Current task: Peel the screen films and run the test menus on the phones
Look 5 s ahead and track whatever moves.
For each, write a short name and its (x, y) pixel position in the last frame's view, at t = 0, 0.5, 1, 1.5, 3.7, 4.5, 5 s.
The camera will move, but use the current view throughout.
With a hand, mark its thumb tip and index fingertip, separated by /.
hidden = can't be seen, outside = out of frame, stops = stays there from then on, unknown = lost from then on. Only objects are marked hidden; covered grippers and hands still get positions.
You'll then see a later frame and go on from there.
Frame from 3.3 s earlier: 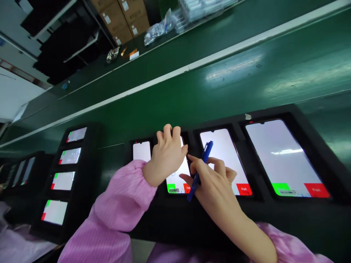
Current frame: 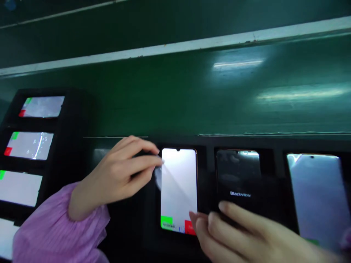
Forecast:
clear screen film with barcode label: (178, 191) (182, 132) (185, 136) (182, 142) (177, 193) stops
left hand: (151, 161)/(165, 160) (125, 185)/(137, 178) (149, 203)/(167, 188) (142, 230)/(159, 208) (168, 241)/(172, 222) (155, 215)/(155, 194) (165, 219)/(163, 193)
right hand: (210, 239)/(191, 235) (201, 138)/(202, 141) (208, 151)/(207, 149) (201, 156)/(204, 158) outside outside outside

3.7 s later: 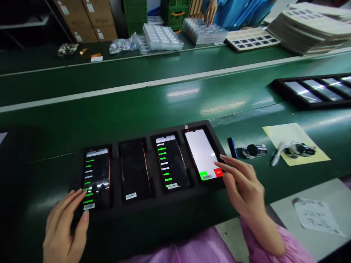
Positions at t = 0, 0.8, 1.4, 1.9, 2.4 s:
left hand: (86, 212)/(85, 193) (86, 205)/(83, 185) (86, 197)/(85, 179) (76, 184)/(77, 170) (85, 178)/(86, 165)
right hand: (228, 175)/(216, 166) (213, 154)/(205, 143) (186, 154)/(182, 145) (174, 164)/(170, 154) unknown

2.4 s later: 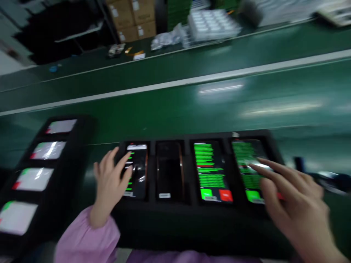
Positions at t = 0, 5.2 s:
left hand: (128, 168)/(129, 156) (128, 202)/(128, 184)

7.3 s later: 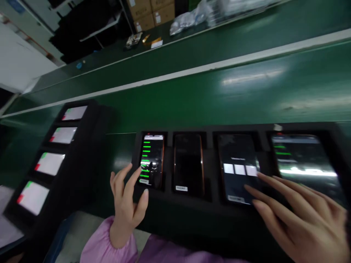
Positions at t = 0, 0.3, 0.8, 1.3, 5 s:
left hand: (143, 186)/(140, 169) (174, 194)/(183, 181) (198, 205)/(210, 193) (223, 206)/(231, 191) (227, 206)/(233, 192)
right hand: (255, 198)/(246, 188) (257, 196)/(249, 188) (253, 190)/(246, 177) outside/(340, 215) unknown

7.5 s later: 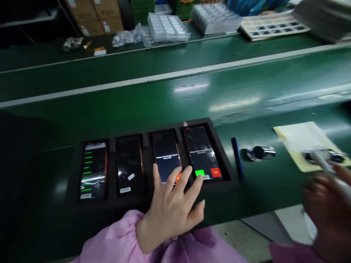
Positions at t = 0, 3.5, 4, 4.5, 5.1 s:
left hand: (198, 196)/(198, 177) (90, 198)/(97, 189) unknown

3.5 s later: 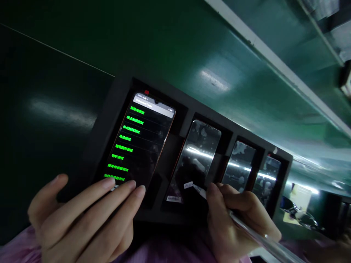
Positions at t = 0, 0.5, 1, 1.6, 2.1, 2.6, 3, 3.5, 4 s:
silver craft knife: hidden hidden (286, 221) hidden hidden hidden (302, 201) stops
small white sticker: hidden (189, 185) (189, 185) (189, 185) (189, 185) (189, 185) (189, 185) (189, 185) (203, 182)

